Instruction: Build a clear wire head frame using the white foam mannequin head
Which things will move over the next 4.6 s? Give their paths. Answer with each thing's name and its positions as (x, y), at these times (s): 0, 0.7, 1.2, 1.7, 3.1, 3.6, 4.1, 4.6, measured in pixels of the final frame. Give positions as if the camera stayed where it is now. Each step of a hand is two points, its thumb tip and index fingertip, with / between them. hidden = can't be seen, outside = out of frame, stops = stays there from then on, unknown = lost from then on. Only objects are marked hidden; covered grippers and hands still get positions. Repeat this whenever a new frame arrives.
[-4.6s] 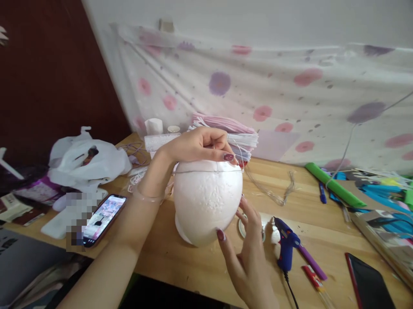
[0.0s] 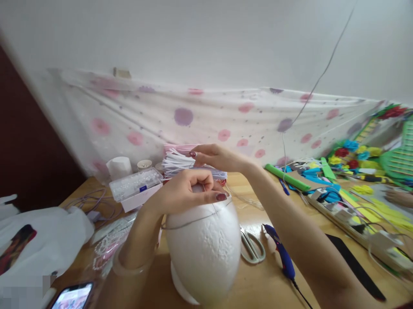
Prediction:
left hand: (229, 197)/(202, 194) (228, 192)/(209, 197) (227, 197)/(206, 195) (227, 198)/(206, 195) (227, 197)/(203, 195) (225, 199)/(206, 198) (224, 199)/(210, 202) (225, 197)/(208, 200)

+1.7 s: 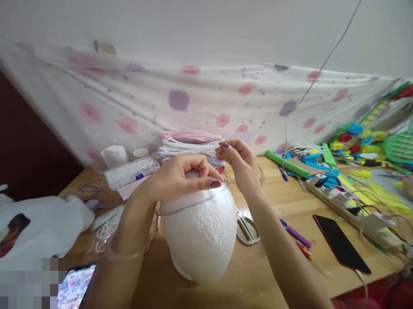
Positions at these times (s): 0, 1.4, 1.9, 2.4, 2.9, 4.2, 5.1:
thin clear wire frame: (205, 199) (207, 198) (205, 199) (207, 200) (209, 198) (210, 196) (209, 189)
left hand: (222, 183)/(200, 180) (222, 182)/(198, 180) (221, 184)/(200, 183) (220, 184)/(204, 187) (220, 182)/(202, 186) (219, 181)/(201, 182) (218, 176)/(200, 180)
right hand: (223, 145)/(220, 147) (271, 170)/(244, 169) (226, 144)/(186, 156) (223, 145)/(187, 159) (222, 148)/(188, 162) (227, 185)/(227, 191) (225, 177)/(224, 181)

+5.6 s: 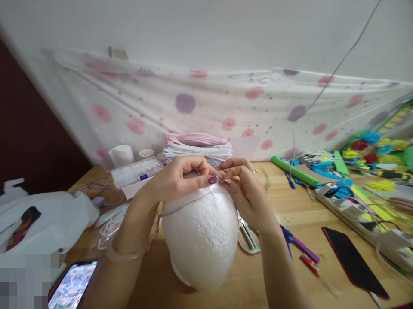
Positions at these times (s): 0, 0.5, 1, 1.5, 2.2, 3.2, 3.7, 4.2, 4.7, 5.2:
thin clear wire frame: (210, 191) (209, 190) (207, 181) (196, 169) (166, 150) (48, 146) hidden outside outside outside
left hand: (219, 179)/(201, 183) (218, 178)/(199, 181) (215, 171)/(198, 174) (199, 152)/(191, 164) (161, 132)/(167, 143) (20, 117)/(44, 158) unknown
right hand: (227, 178)/(224, 182) (227, 179)/(224, 183) (221, 172)/(220, 176) (208, 156)/(208, 162) (170, 139)/(179, 145) (46, 117)/(100, 132) unknown

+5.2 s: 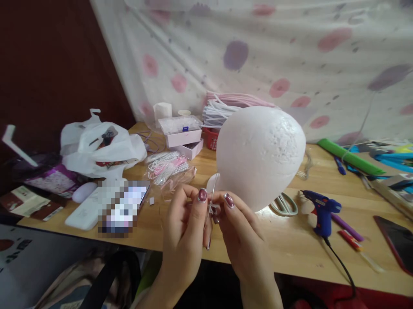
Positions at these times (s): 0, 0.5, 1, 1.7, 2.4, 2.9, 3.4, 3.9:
thin clear wire frame: (211, 206) (215, 207) (216, 208) (209, 212) (194, 215) (191, 203) (191, 195) (197, 201)
left hand: (205, 189)/(203, 210) (206, 187)/(207, 208) (208, 191)/(205, 208) (201, 199)/(198, 214) (183, 221)/(177, 223) (195, 212)/(195, 207) (182, 207)/(188, 209) (158, 211)/(153, 213)
right hand: (225, 198)/(207, 200) (232, 197)/(214, 197) (223, 199)/(212, 195) (209, 205)/(208, 187) (199, 195)/(212, 180) (197, 190)/(210, 179) (199, 191)/(212, 183) (209, 189)/(213, 185)

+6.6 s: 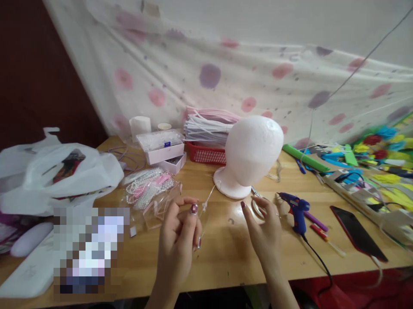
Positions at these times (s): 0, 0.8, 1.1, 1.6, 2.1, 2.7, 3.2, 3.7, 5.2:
thin clear wire frame: (204, 207) (254, 226) (257, 225) (263, 226) (266, 225) (249, 211) (219, 199) (239, 209) (246, 218)
left hand: (195, 203)/(195, 206) (248, 228)/(240, 218) (250, 228)/(243, 220) (255, 227)/(252, 220) (256, 228)/(256, 219) (236, 209)/(236, 207) (208, 199)/(205, 199) (229, 208)/(224, 209) (238, 220)/(239, 216)
right hand: (244, 201)/(250, 195) (254, 230)/(257, 239) (259, 231)/(259, 238) (260, 231)/(263, 242) (268, 228)/(265, 235) (290, 202)/(290, 222) (298, 190)/(295, 209) (254, 209)/(244, 199) (253, 223)/(251, 228)

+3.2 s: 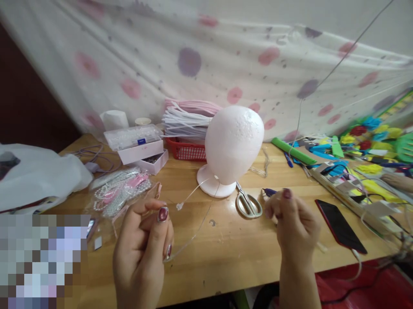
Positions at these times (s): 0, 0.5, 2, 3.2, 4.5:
thin clear wire frame: (181, 208) (205, 219) (212, 230) (204, 250) (207, 242)
left hand: (166, 209)/(163, 210) (193, 219)/(188, 219) (203, 233)/(204, 227) (178, 223)/(179, 223) (188, 228)/(194, 226)
right hand: (276, 191)/(273, 213) (222, 218)/(213, 206) (218, 236)/(219, 240) (221, 236)/(210, 237) (215, 238)/(212, 260)

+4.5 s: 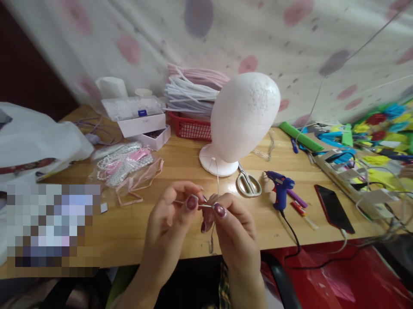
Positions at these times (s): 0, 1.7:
thin clear wire frame: (212, 207) (190, 188)
left hand: (193, 193)/(198, 194) (145, 164)/(202, 154)

